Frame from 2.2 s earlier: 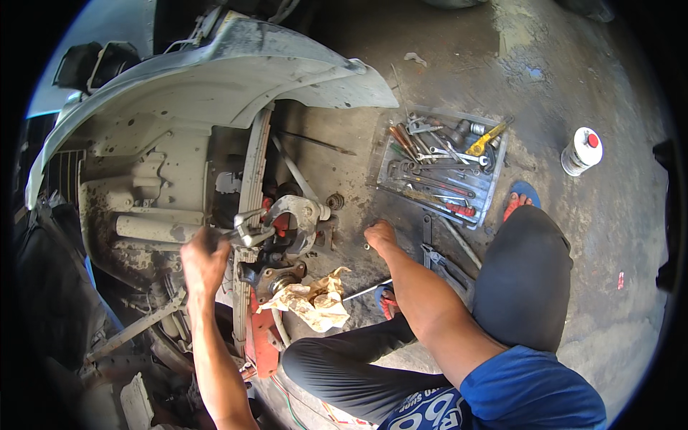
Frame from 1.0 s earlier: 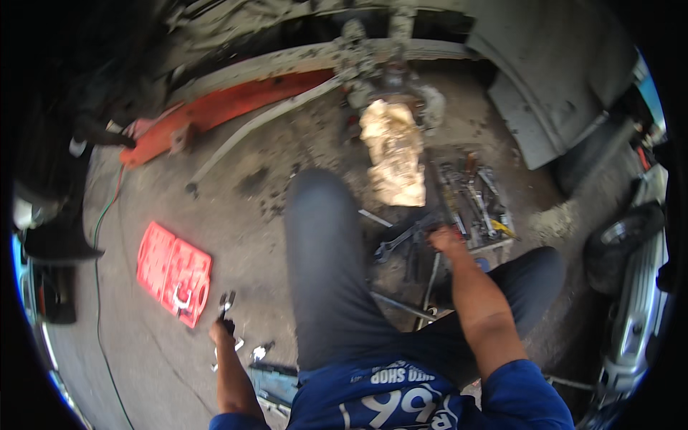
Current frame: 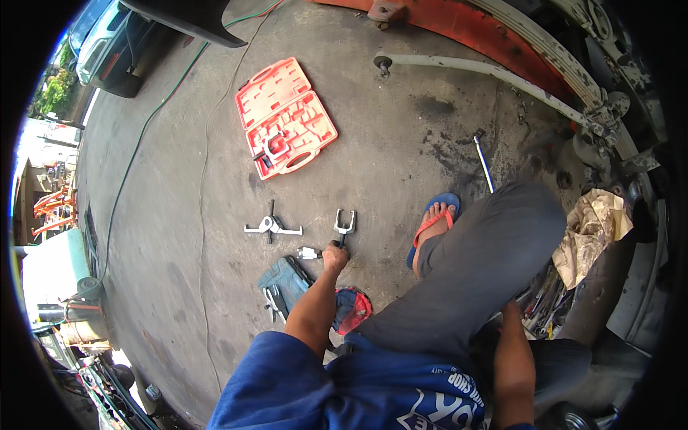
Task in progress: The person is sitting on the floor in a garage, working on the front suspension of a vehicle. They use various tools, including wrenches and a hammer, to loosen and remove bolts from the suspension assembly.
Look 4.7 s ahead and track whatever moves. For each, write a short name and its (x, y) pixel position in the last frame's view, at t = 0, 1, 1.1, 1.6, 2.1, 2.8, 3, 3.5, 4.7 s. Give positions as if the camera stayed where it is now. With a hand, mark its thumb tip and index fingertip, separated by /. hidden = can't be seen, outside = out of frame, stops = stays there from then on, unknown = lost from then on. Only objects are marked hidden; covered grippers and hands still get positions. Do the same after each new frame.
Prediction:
silver lever ball joint separator: (271, 225) (278, 200) (278, 193) (496, 138) (651, 275) (615, 220) (615, 212) (619, 206) (609, 208)
left hand: (344, 247)/(339, 247) (283, 210)/(280, 213) (282, 196)/(277, 200) (500, 139)/(481, 92) (662, 276)/(657, 261) (605, 227)/(607, 210) (606, 221)/(608, 208) (612, 220)/(615, 210) (601, 223)/(616, 206)
right hand: (493, 298)/(493, 292) (473, 300)/(473, 293) (484, 290)/(486, 284) (620, 300)/(636, 268) (636, 286)/(649, 265) (621, 231)/(624, 221) (620, 224)/(624, 210) (610, 225)/(619, 204) (607, 220)/(615, 200)

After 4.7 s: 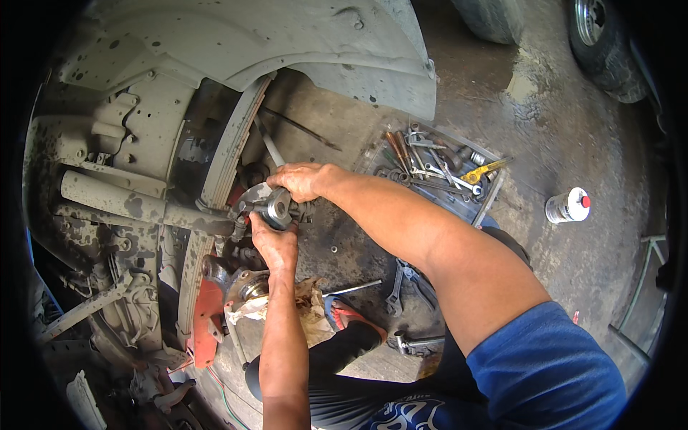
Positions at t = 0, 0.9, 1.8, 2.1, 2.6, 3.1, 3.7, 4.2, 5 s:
silver lever ball joint separator: (277, 207) (236, 192) (266, 181) (269, 187) (277, 182) (283, 184) (285, 184) (281, 184) (279, 183)
left hand: (294, 220)/(266, 210) (257, 196)/(233, 190) (276, 206)/(257, 173) (262, 211)/(251, 186) (268, 200)/(253, 176) (281, 203)/(270, 190) (276, 172)/(271, 185) (287, 171)/(280, 179) (288, 171)/(281, 168)
right hand: (295, 195)/(270, 188) (256, 186)/(233, 177) (283, 204)/(271, 182) (292, 200)/(277, 177) (293, 201)/(284, 179) (297, 203)/(290, 178) (302, 192)/(294, 169) (244, 184)/(253, 163) (254, 179)/(249, 168)

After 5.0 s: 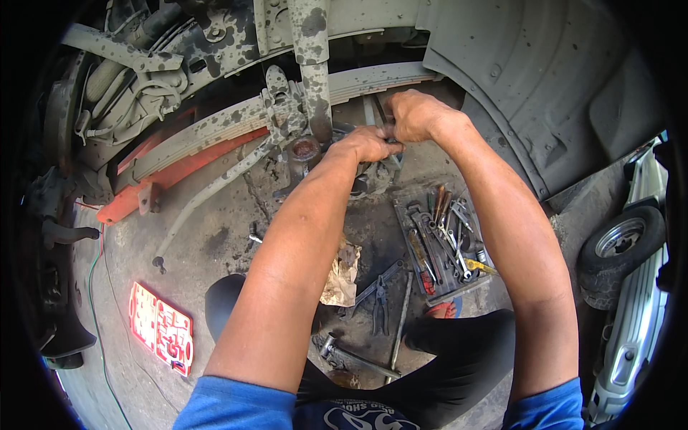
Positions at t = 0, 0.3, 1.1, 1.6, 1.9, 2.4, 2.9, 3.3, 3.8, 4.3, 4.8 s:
silver lever ball joint separator: (393, 150) (391, 152) (389, 156) (385, 156) (389, 154) (393, 158) (391, 155) (390, 157) (391, 162) (377, 152) (369, 154)
left hand: (405, 150)/(386, 138) (404, 152)/(386, 139) (406, 145)/(371, 148) (405, 142)/(368, 143) (397, 145)/(372, 140) (405, 154)/(389, 139) (407, 156)/(380, 146) (411, 148)/(373, 153) (414, 149)/(377, 154) (402, 154)/(354, 133) (400, 180)/(346, 147)
right hand: (399, 132)/(396, 119) (393, 134)/(386, 121) (389, 189)/(397, 178) (390, 196)/(397, 195) (390, 118)/(403, 117) (390, 134)/(391, 124) (414, 138)/(412, 131) (395, 194)/(397, 190) (391, 194)/(393, 189) (385, 194)/(387, 189) (388, 196)/(387, 192)

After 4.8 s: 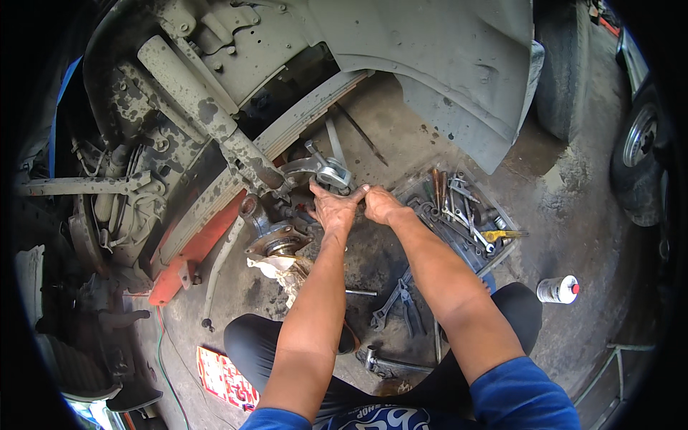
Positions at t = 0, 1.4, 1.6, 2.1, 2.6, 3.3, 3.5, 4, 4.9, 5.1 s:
silver lever ball joint separator: (333, 175) (329, 165) (330, 166) (325, 166) (322, 166) (327, 169) (330, 173) (338, 173) (334, 177) (335, 180)
metal-handled hammer: (393, 363) (393, 363) (399, 364) (398, 255) (407, 239) (385, 257) (390, 290) (389, 324) stops
left hand: (368, 187)/(310, 179) (361, 183)/(315, 180) (361, 184)/(316, 179) (357, 183)/(313, 177) (355, 183)/(311, 175) (358, 185)/(316, 181) (359, 188)/(320, 182) stops
right hand: (369, 205)/(370, 201) (388, 347)/(390, 339) (388, 364)/(387, 358) (376, 248)/(376, 258) (373, 221)/(373, 236) (369, 258)/(375, 266) (381, 296)/(392, 296) (352, 151)/(358, 132) (323, 150)/(325, 145) (317, 158)/(315, 153)

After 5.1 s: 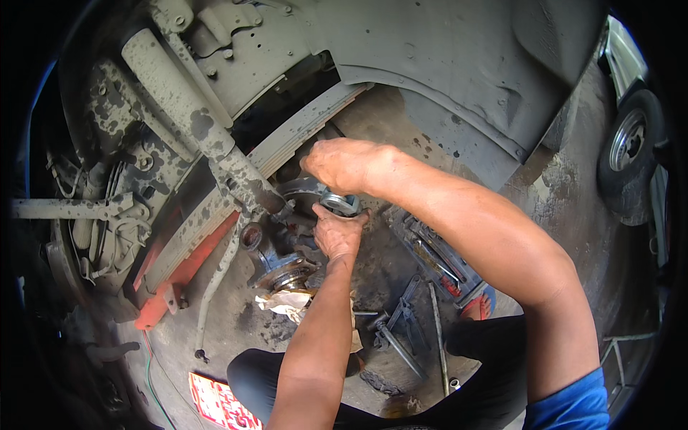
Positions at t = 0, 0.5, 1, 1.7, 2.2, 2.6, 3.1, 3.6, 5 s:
left hand: (368, 214)/(324, 206) (368, 212)/(326, 210) (367, 213)/(325, 210) (367, 217)/(325, 214) (366, 213)/(324, 208) (350, 211)/(334, 213) (358, 211)/(322, 210) (361, 213)/(322, 209) (356, 211)/(321, 205)
right hand: (325, 180)/(321, 174) (313, 181)/(319, 178) (325, 181)/(326, 178) (312, 184)/(316, 183) (320, 188)/(322, 180) (322, 194)/(315, 187) (322, 183)/(316, 175) (323, 191)/(315, 183) (326, 194)/(325, 183)

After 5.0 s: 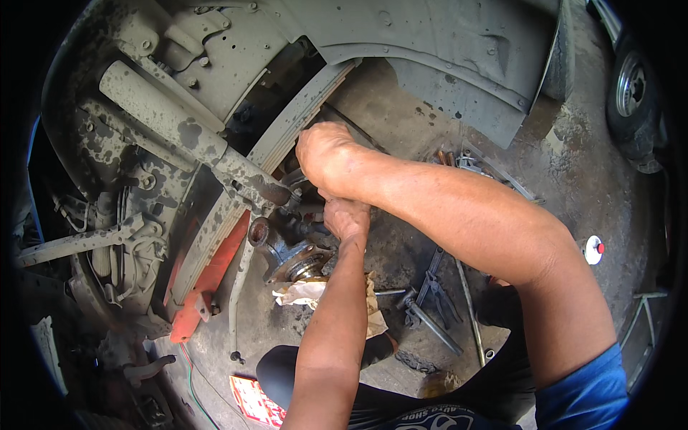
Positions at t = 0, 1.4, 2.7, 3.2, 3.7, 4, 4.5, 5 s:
silver lever ball joint separator: hidden (343, 181) (335, 168) (345, 168) (341, 179) stops
long chrome breaker bar: (387, 291) (387, 291) (387, 291) (387, 291) (387, 291) (387, 291) (311, 290) (448, 318)
left hand: (365, 189)/(329, 189) (373, 188)/(328, 192) (375, 184)/(323, 188) (376, 196)/(331, 177) (222, 305)/(190, 285) (195, 314)/(182, 300) (203, 292)/(191, 274) (330, 360)/(324, 334)
right hand: (329, 177)/(326, 166) (322, 163)/(322, 162) (429, 300)/(430, 295) (438, 230)/(438, 223) (403, 298)/(396, 280) (400, 304)/(397, 287) (388, 305)/(388, 292) (518, 270)/(520, 270)

